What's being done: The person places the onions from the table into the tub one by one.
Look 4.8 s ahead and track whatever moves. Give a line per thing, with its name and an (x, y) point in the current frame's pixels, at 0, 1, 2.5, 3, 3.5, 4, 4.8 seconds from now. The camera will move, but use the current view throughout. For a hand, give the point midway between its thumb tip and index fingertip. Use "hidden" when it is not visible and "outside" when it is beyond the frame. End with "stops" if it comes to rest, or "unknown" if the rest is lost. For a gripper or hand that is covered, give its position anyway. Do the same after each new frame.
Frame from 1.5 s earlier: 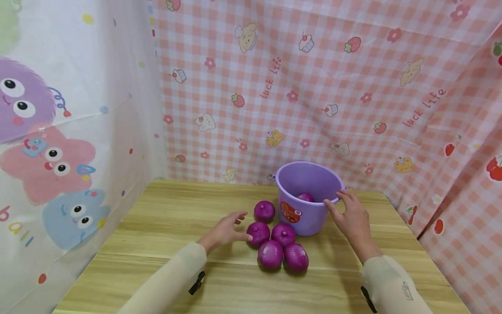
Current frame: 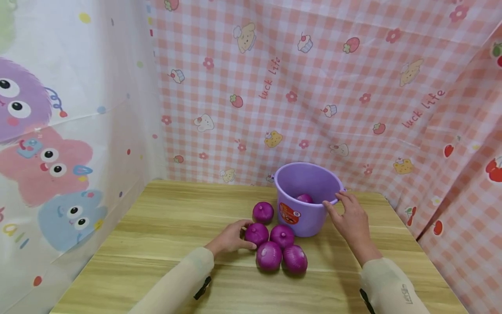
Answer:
purple onion: (256, 235) (250, 228) (251, 192) (259, 182) (271, 174) (285, 171) (297, 198)
left hand: (254, 231) (249, 224) (251, 190) (258, 179) (268, 172) (283, 168) (291, 169)

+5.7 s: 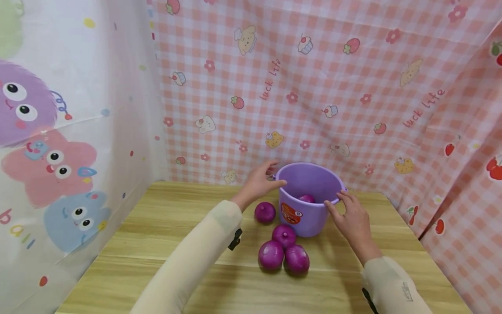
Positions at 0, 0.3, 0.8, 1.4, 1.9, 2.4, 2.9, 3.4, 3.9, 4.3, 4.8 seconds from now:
left hand: (280, 171) (270, 176) (263, 191) (257, 212) (260, 229) (264, 241) (265, 245) (267, 247) stops

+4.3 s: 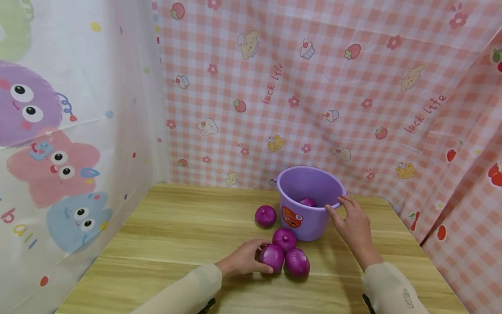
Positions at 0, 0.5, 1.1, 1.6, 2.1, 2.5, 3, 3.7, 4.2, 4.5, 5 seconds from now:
purple onion: (271, 258) (269, 256) (267, 251) (265, 241) (262, 229) (261, 216) (260, 204) (268, 190) (276, 182) (284, 181) (298, 182)
left hand: (270, 251) (269, 251) (267, 245) (265, 236) (262, 223) (259, 212) (259, 200) (267, 186) (276, 179) (283, 178) (296, 178)

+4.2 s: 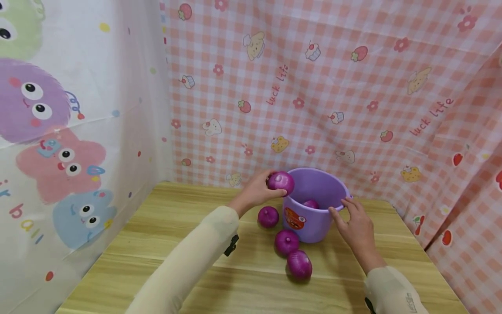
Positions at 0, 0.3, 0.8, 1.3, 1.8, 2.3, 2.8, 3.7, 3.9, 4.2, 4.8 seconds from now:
purple onion: (280, 183) (288, 182) (302, 183) (309, 190) (322, 203) stops
left hand: (280, 180) (287, 180) (300, 180) (306, 184) (300, 178) (291, 172) (278, 170) (262, 191) (263, 195) (263, 202) (266, 211)

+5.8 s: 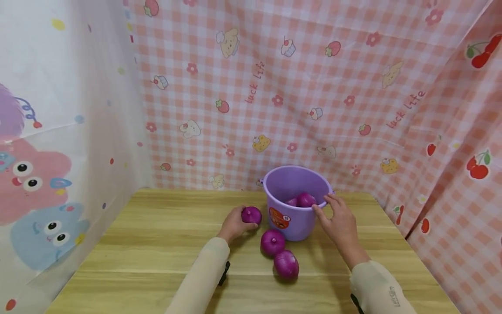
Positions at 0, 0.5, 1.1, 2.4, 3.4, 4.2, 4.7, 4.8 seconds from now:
purple onion: (251, 216) (240, 213) (234, 204) (235, 179) (251, 169) (267, 169) (279, 174) (281, 175)
left hand: (251, 213) (240, 211) (234, 201) (236, 177) (251, 166) (267, 166) (279, 172) (280, 173)

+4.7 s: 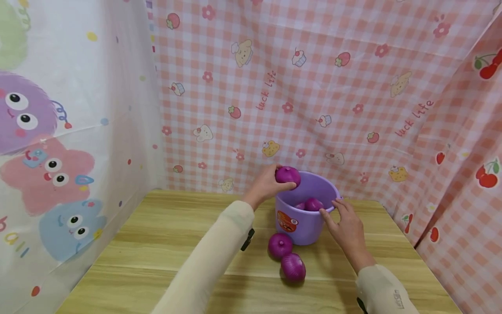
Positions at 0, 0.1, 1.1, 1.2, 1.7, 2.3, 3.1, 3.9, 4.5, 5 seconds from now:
purple onion: (288, 178) (290, 179) (305, 195) (304, 205) hidden hidden hidden hidden hidden hidden
left hand: (288, 176) (289, 177) (301, 186) (300, 185) (296, 181) (289, 179) (261, 179) (248, 201) (255, 216) (264, 227)

